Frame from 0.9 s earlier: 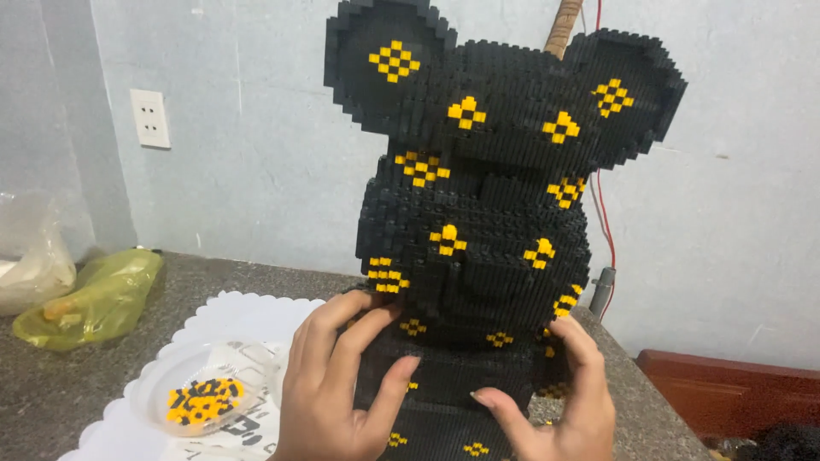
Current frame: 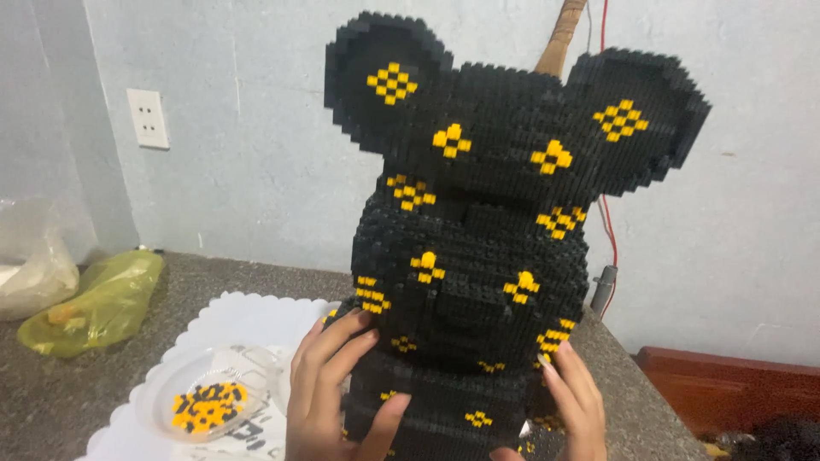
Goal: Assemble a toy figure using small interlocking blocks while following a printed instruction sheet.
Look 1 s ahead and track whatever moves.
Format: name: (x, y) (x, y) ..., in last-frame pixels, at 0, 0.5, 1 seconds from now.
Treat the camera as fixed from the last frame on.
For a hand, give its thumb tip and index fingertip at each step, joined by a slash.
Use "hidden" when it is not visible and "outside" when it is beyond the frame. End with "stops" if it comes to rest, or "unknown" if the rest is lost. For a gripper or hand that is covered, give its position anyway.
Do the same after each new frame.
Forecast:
left hand: (396, 386)/(374, 332) (403, 394)/(375, 338) (407, 397)/(397, 359)
right hand: (496, 448)/(548, 367) (503, 442)/(551, 366) (519, 448)/(557, 374)

